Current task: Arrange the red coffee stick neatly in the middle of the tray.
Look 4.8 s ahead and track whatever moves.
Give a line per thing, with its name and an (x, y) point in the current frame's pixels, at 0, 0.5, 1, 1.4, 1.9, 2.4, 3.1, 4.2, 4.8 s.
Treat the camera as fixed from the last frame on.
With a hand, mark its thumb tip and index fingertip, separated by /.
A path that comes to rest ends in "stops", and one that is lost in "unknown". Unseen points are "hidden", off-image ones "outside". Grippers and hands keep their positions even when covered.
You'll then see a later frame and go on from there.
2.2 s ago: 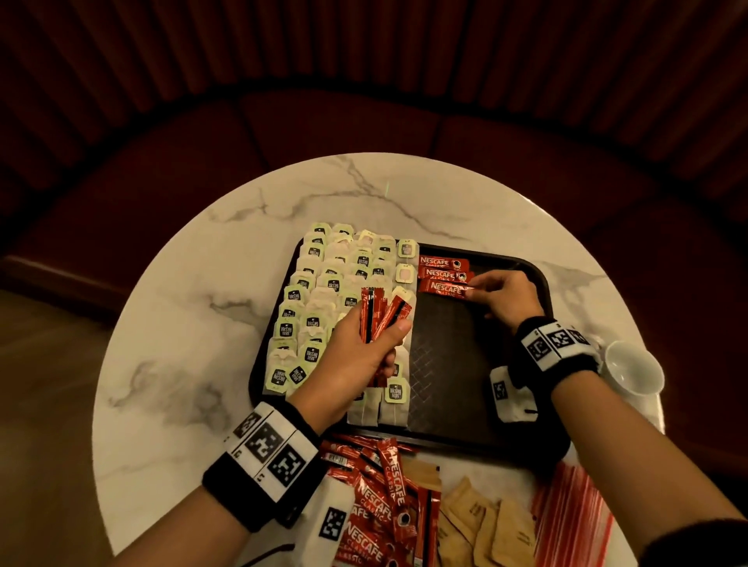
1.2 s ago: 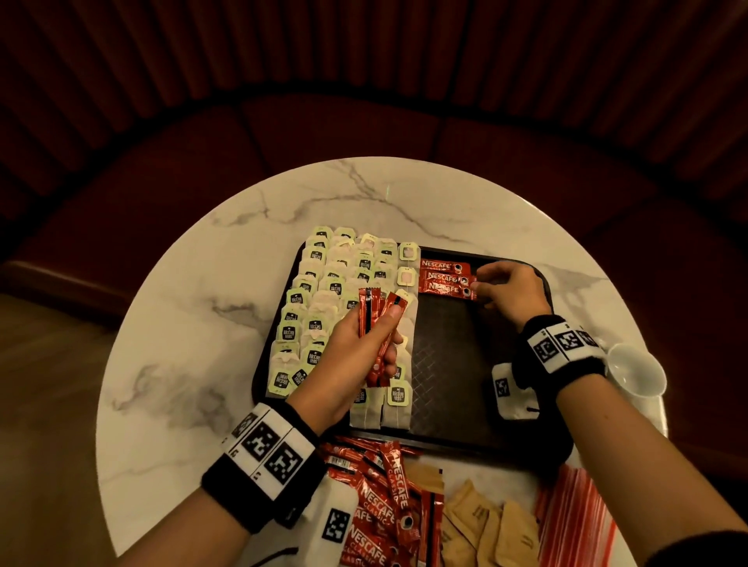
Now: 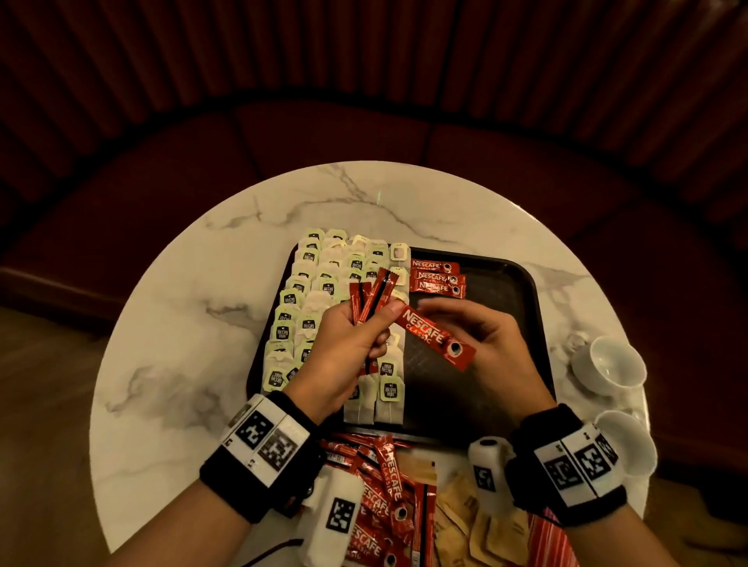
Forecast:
red Nescafe coffee stick: (437, 337) (448, 306) (435, 300) stops
red Nescafe coffee stick: hidden hidden hidden hidden (407, 317) (442, 308) (434, 315) stops
red Nescafe coffee stick: hidden hidden hidden hidden hidden (355, 325) (371, 346) (441, 337) (434, 327)
bunch of red coffee sticks: (369, 306) (357, 311) (357, 315) (368, 322) (389, 334) hidden hidden hidden hidden
left hand: (397, 303)/(397, 309) (378, 296)/(385, 308) (377, 307)/(385, 323) (360, 288)/(389, 323) (399, 300)/(413, 316) (379, 303)/(390, 310) (372, 332)/(393, 323) (353, 420)/(358, 411) (346, 454)/(353, 445)
right hand: (436, 325)/(422, 304) (471, 316)/(471, 304) (447, 301)/(457, 296) (445, 288)/(459, 274) (421, 297)/(414, 304) (473, 310)/(465, 299) (453, 313)/(463, 310) (461, 335)/(463, 327) (444, 321)/(448, 304)

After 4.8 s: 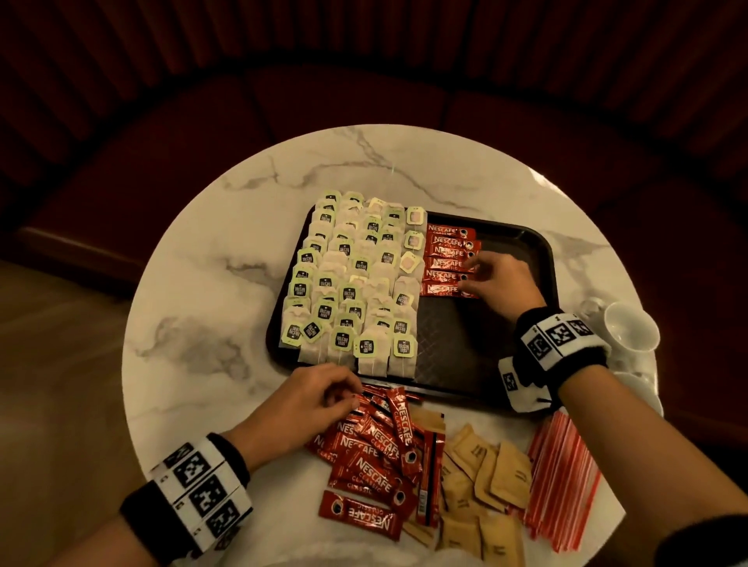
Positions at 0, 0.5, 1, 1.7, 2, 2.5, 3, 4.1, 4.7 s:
red Nescafe coffee stick: hidden hidden hidden hidden hidden (416, 472) (450, 400) (432, 353) (448, 305)
red Nescafe coffee stick: hidden hidden hidden (439, 419) (443, 472) (455, 469) (532, 401) (506, 336) (498, 285)
bunch of red coffee sticks: hidden hidden hidden hidden hidden hidden hidden (382, 325) (335, 326)
left hand: (360, 400)/(367, 392) (366, 447)/(370, 409) (355, 545)/(380, 457) (353, 492)/(374, 462) (351, 488)/(370, 467) (351, 480)/(376, 459) (368, 476)/(377, 457) (405, 342)/(393, 346) (357, 329)/(352, 334)
right hand: (458, 284)/(463, 267) (443, 290)/(439, 268) (389, 444)/(388, 398) (436, 428)/(428, 418) (443, 481)/(413, 451) (445, 467)/(425, 443) (484, 402)/(467, 386) (468, 338)/(456, 337) (475, 301)/(474, 302)

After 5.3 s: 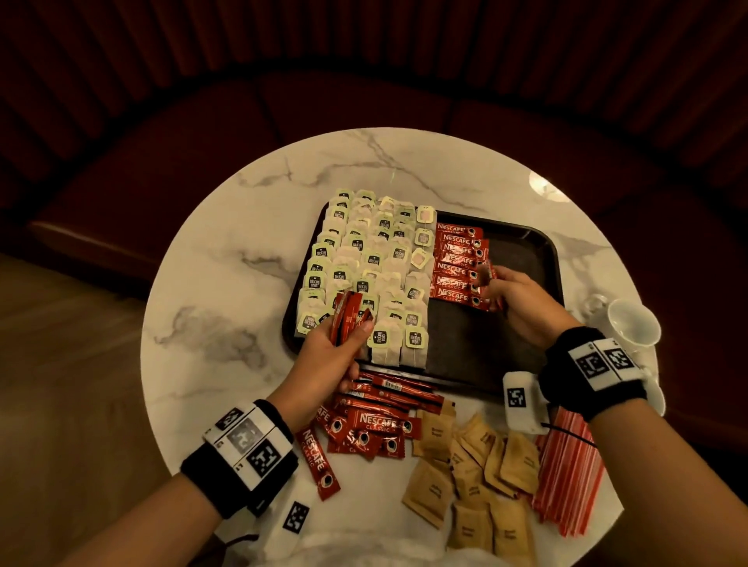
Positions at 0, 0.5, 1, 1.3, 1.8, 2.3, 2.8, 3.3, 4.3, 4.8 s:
red Nescafe coffee stick: (486, 276) (432, 329) (461, 319) (460, 318) (456, 306) stops
red Nescafe coffee stick: hidden hidden hidden hidden hidden hidden (425, 365) (452, 352) (485, 323) (457, 323)
bunch of red coffee sticks: (347, 319) (382, 298) (385, 308) (393, 375) (397, 377) (399, 353) (388, 342) (402, 342) (362, 323) (365, 325)
left hand: (369, 321)/(365, 326) (409, 299)/(407, 301) (410, 321)/(406, 319) (411, 373)/(416, 372) (414, 377)/(424, 375) (419, 365)/(425, 359) (408, 356)/(403, 344) (431, 355)/(427, 342) (377, 334)/(381, 338) (381, 337)/(384, 343)
right hand: (481, 293)/(468, 269) (438, 337)/(424, 304) (486, 322)/(481, 308) (484, 319)/(485, 315) (469, 301)/(481, 299) (419, 350)/(418, 345) (452, 358)/(449, 338) (431, 357)/(439, 339) (507, 329)/(500, 316) (477, 317)/(484, 312)

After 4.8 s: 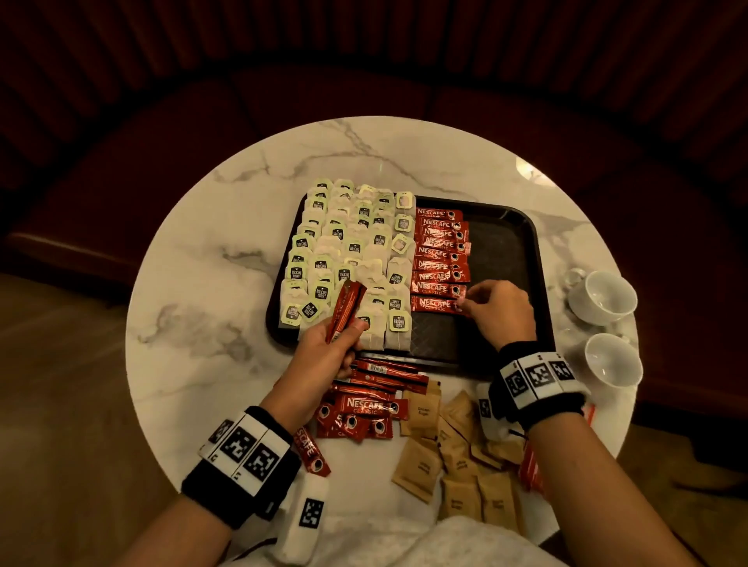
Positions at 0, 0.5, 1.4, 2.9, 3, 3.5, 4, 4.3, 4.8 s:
red Nescafe coffee stick: hidden hidden hidden (418, 319) (417, 329) (449, 320) (440, 317) (435, 314) (427, 313)
bunch of red coffee sticks: (345, 311) (342, 314) (344, 316) (366, 307) (368, 314) (359, 318) (349, 319) (352, 320) (356, 320)
left hand: (362, 321)/(365, 328) (358, 322)/(362, 329) (359, 325)/(362, 335) (382, 322)/(389, 315) (385, 327)/(391, 320) (373, 322)/(381, 331) (361, 322)/(374, 331) (362, 324)/(375, 332) (373, 322)/(385, 332)
right hand: (458, 298)/(465, 293) (447, 294)/(446, 276) (433, 299)/(430, 274) (452, 319)/(447, 294) (452, 324)/(447, 310) (475, 317)/(476, 317) (465, 305)/(468, 297) (429, 317)/(419, 302) (417, 300)/(411, 291)

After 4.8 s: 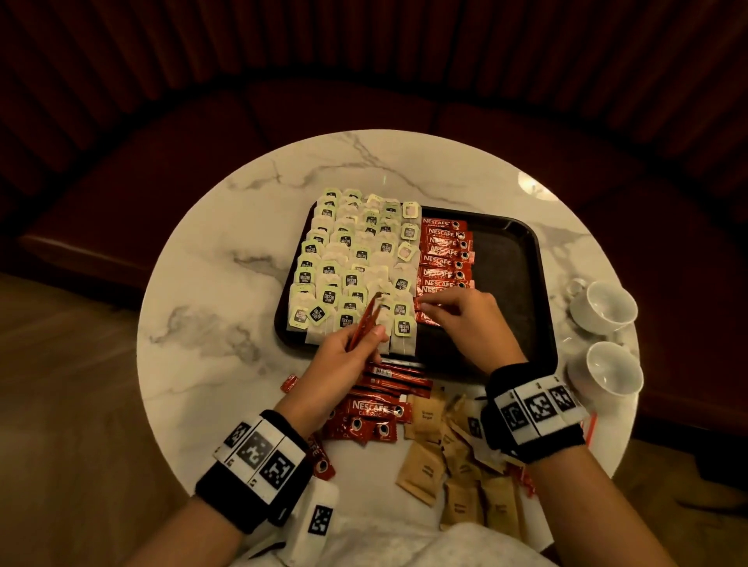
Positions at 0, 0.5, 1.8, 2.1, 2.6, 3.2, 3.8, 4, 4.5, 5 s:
red Nescafe coffee stick: hidden (407, 332) (445, 336) (445, 336) (442, 333) hidden hidden hidden (448, 333) (448, 333)
red Nescafe coffee stick: hidden hidden (374, 329) (375, 329) (373, 330) (403, 341) (426, 323) (429, 320) (413, 335) (460, 344)
bunch of red coffee sticks: (365, 323) (391, 338) hidden hidden hidden hidden hidden hidden hidden hidden
left hand: (381, 324)/(392, 335) (414, 342)/(417, 336) (394, 346)/(388, 336) (392, 347)/(388, 339) (391, 344)/(388, 339) (391, 343)/(411, 333) (396, 338)/(398, 318) (399, 336)/(401, 319) (406, 322)/(406, 309) (385, 364)/(391, 355)
right hand: (424, 305)/(417, 296) (430, 312)/(413, 307) (465, 335)/(473, 336) (465, 333)/(468, 318) (459, 331)/(446, 314) (421, 331)/(413, 316) (452, 349)/(462, 308) (450, 334)/(444, 317) (417, 340)/(402, 327) (490, 343)/(487, 330)

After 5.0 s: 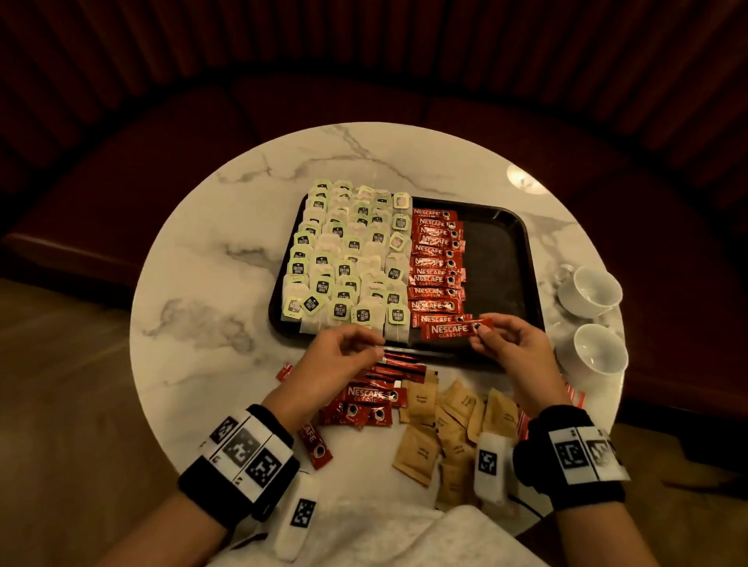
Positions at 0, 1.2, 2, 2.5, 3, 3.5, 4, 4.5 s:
red Nescafe coffee stick: (452, 330) (436, 332) stops
red Nescafe coffee stick: hidden hidden hidden hidden (399, 358) (415, 299) stops
bunch of red coffee sticks: hidden hidden (348, 414) (352, 410) (342, 402) (348, 318) (377, 315) (366, 308)
left hand: (379, 350)/(385, 341) (315, 442)/(323, 401) (334, 439)/(335, 407) (322, 418)/(335, 407) (320, 409)/(331, 402) (375, 347)/(368, 330) (388, 325)/(392, 327) (387, 308)/(395, 317)
right hand: (481, 327)/(478, 315) (444, 325)/(444, 306) (359, 425)/(351, 374) (365, 422)/(349, 392) (395, 366)/(382, 367) (410, 310)/(411, 300) (418, 300)/(410, 292) (415, 299)/(406, 295)

